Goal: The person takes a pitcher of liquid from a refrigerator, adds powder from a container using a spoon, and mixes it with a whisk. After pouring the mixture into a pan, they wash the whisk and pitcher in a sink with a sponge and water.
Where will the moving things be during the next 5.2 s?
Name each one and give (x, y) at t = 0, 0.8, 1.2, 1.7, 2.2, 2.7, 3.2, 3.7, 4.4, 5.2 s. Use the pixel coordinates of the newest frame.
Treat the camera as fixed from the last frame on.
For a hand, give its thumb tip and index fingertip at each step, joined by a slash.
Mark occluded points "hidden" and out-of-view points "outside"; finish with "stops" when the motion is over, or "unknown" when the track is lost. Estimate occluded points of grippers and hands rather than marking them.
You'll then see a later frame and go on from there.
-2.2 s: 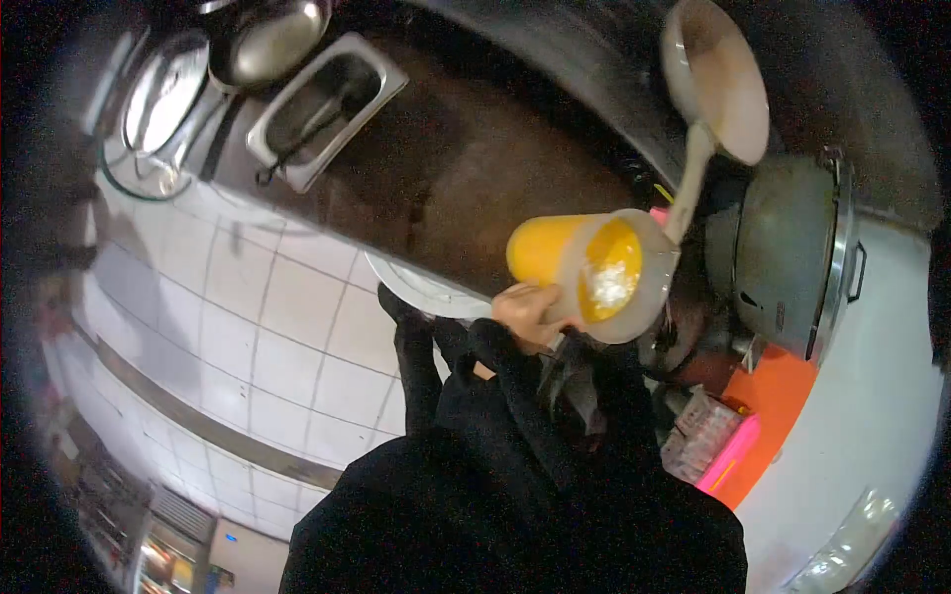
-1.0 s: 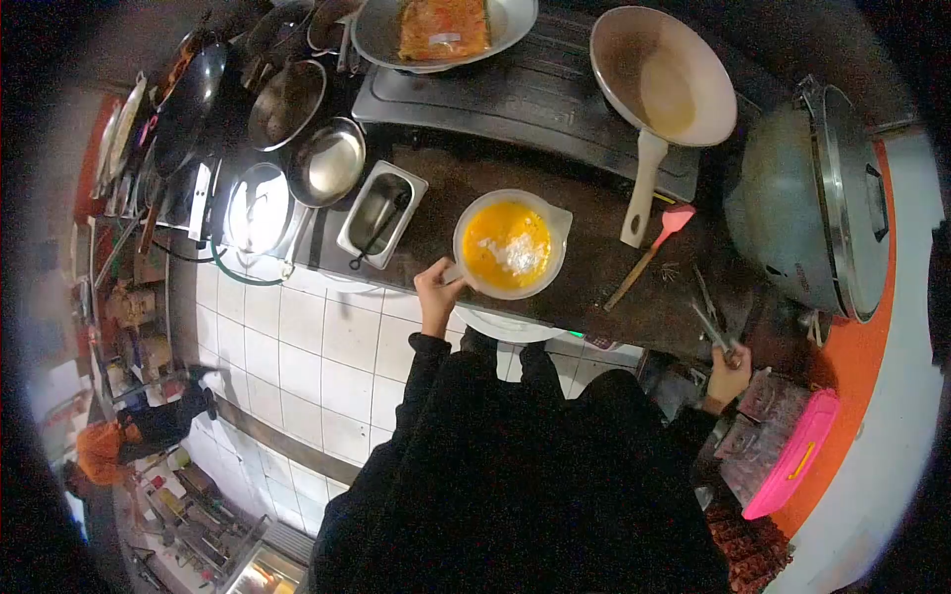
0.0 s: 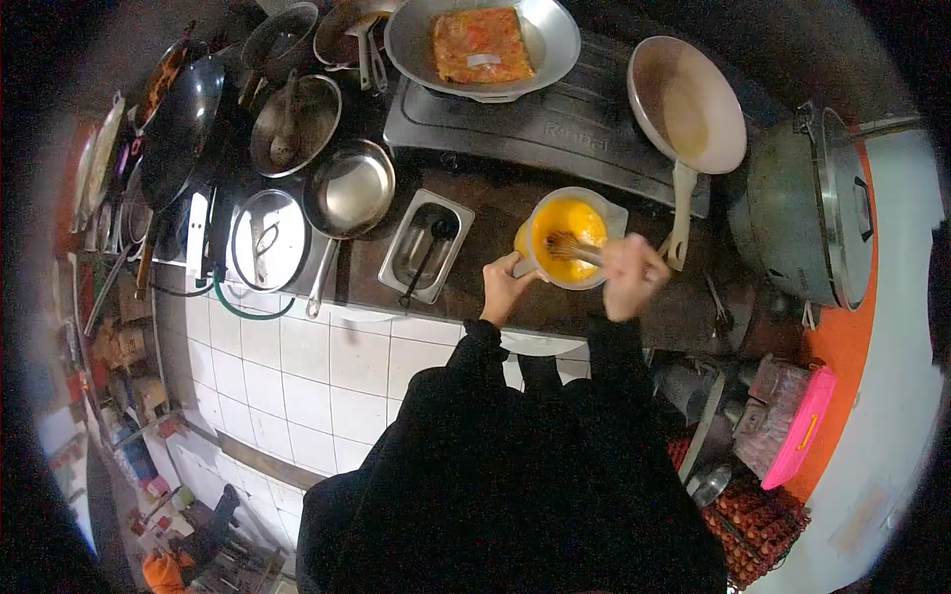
metal whisk: (591, 255) (581, 243) (595, 236) (606, 245) (581, 256) (608, 259) (625, 251) (597, 251) (599, 230) (602, 242)
left hand: (541, 272)/(522, 261) (540, 276)/(525, 261) (540, 274)/(525, 260) (556, 283)/(540, 272) (559, 285)/(543, 274) stops
right hand: (635, 240)/(623, 265) (624, 216)/(609, 243) (674, 221)/(650, 246) (694, 223)/(670, 253) (623, 253)/(612, 274) (664, 230)/(647, 257) (691, 228)/(676, 260) (620, 225)/(611, 249) (630, 188)/(624, 214) (636, 210)/(623, 226)

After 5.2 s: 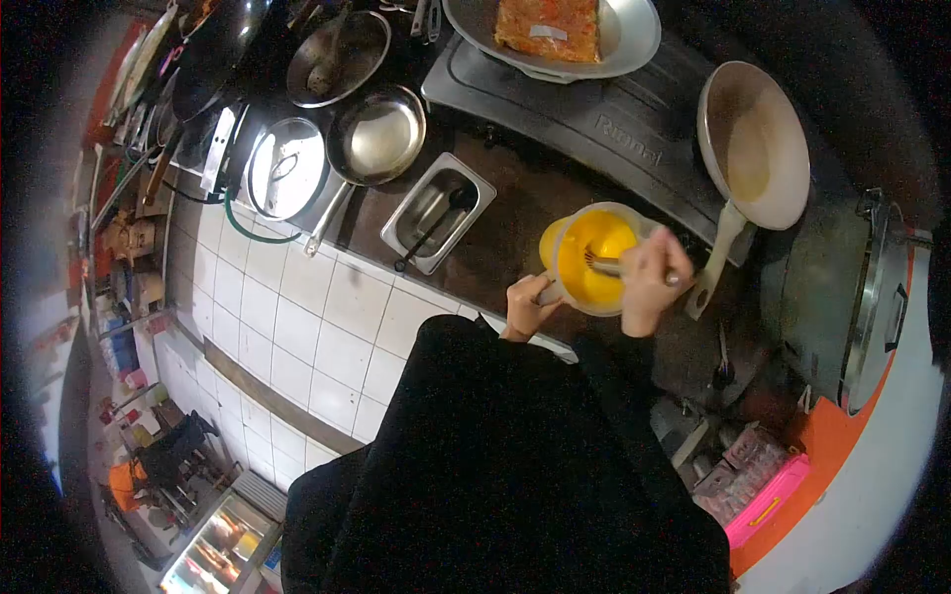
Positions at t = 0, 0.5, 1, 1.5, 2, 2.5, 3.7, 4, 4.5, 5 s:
metal whisk: (620, 269) (612, 282) (611, 287) (627, 285) (628, 285) (617, 284) (659, 287) (612, 292) (628, 294) (655, 300)
right hand: (668, 245)/(648, 258) (646, 260)/(628, 272) (645, 285)/(635, 286) (690, 275)/(669, 284) (694, 267)/(672, 288) (642, 255)/(636, 259) (723, 252)/(698, 269) (634, 277)/(622, 285) (653, 271)/(640, 285) (710, 284)/(693, 294)

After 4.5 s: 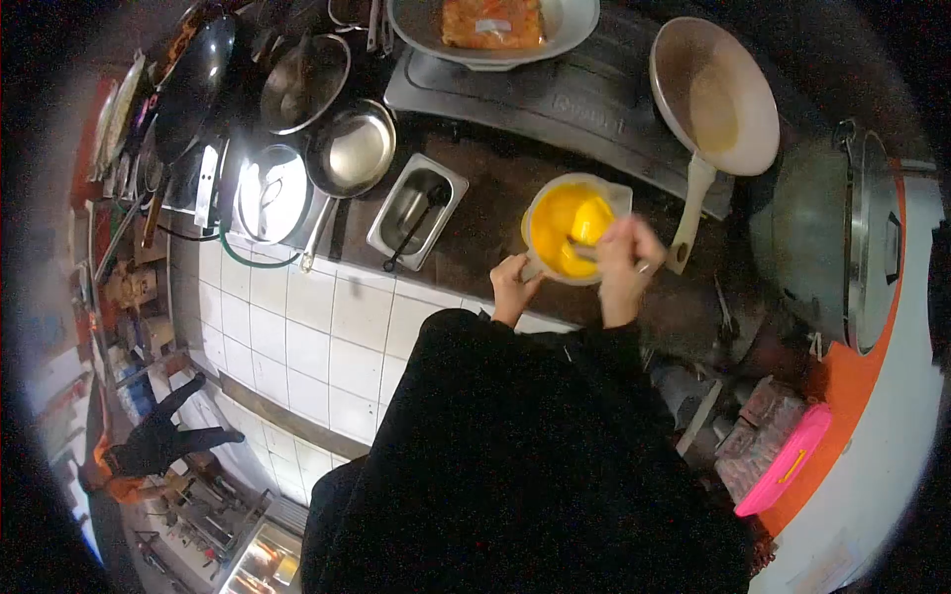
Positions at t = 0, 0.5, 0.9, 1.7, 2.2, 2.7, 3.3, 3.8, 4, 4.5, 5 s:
metal whisk: (597, 254) (620, 253) (600, 261) (598, 236) (598, 254) (592, 250) (567, 270) (576, 247) (577, 253) (568, 259) (609, 269)
right hand: (617, 228)/(608, 244) (673, 228)/(657, 242) (647, 262)/(632, 265) (637, 200)/(627, 210) (620, 224)/(612, 236) (618, 216)/(609, 232) (610, 248)/(604, 264) (631, 238)/(613, 257) (641, 235)/(622, 258) (610, 231)/(598, 245) (692, 260)/(668, 285)

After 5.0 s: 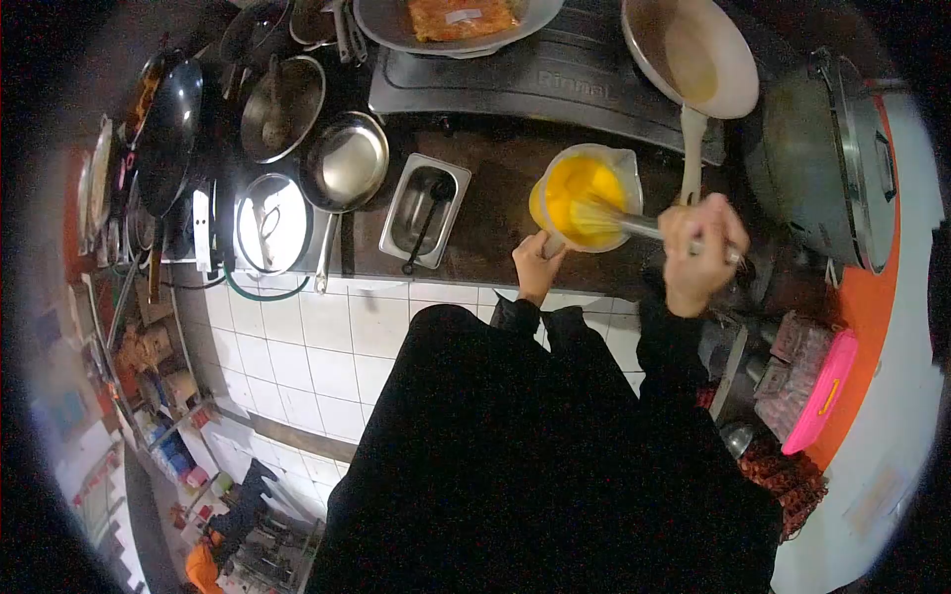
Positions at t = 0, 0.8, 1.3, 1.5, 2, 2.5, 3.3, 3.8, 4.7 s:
metal whisk: (637, 226) (613, 216) (628, 214) (601, 223) (608, 218) (626, 214) (599, 225) (620, 220) (629, 206)
right hand: (713, 203)/(694, 231) (652, 199)/(636, 216) (666, 195)/(652, 208) (620, 192)/(612, 199) (641, 200)/(628, 221) (661, 192)/(651, 215) (647, 198)/(637, 214) (660, 196)/(663, 197) (669, 191)/(665, 204)

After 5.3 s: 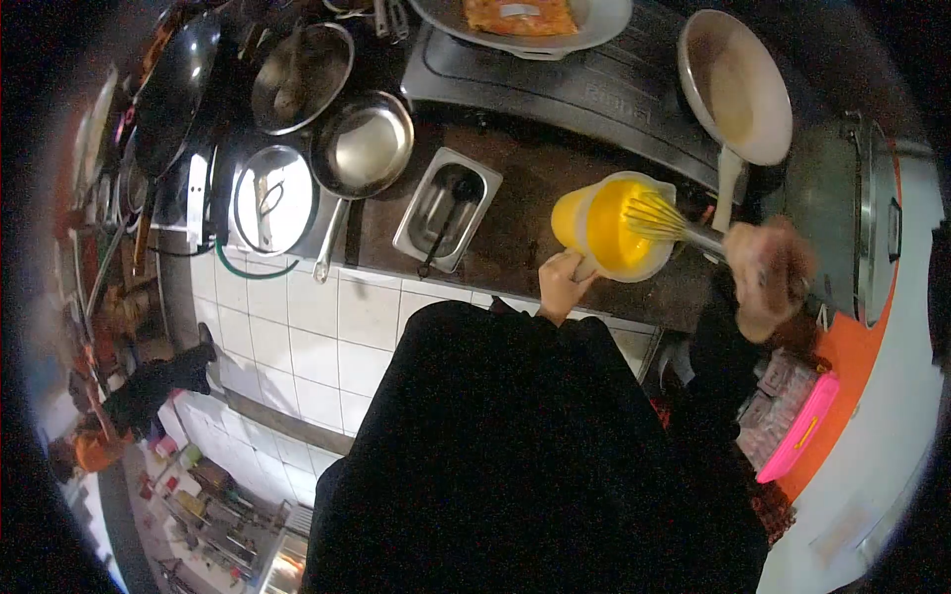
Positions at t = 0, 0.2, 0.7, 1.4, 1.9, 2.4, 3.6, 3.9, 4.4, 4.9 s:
metal whisk: (695, 236) (651, 249) (667, 241) (657, 260) (661, 264) (658, 254) (646, 265) (637, 262) (653, 263) (637, 262)
right hand: (750, 243)/(747, 249) (650, 240)/(649, 256) (708, 249)/(696, 257) (682, 255)/(670, 268) (690, 258)/(681, 273) (705, 242)/(690, 249) (691, 268)/(678, 276) (693, 263)/(681, 275) (723, 248)/(700, 264) (704, 237)/(690, 262)

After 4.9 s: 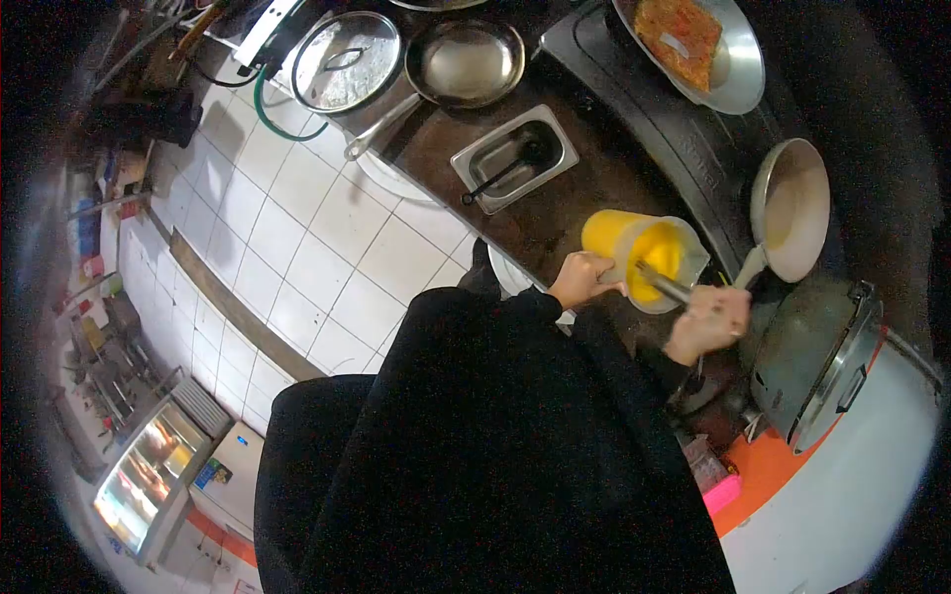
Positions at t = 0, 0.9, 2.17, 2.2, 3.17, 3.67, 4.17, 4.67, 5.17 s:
metal whisk: (676, 291) (737, 307) (705, 291) (706, 298) (672, 282) (660, 290) (658, 291) stops
right hand: (738, 299)/(716, 313) (777, 334)/(766, 343) (729, 286)/(729, 286) (720, 297)/(725, 294) (690, 291)/(678, 293) (687, 306)/(674, 310) (684, 306)/(670, 310) (677, 306)/(665, 305) (678, 296)/(666, 302)

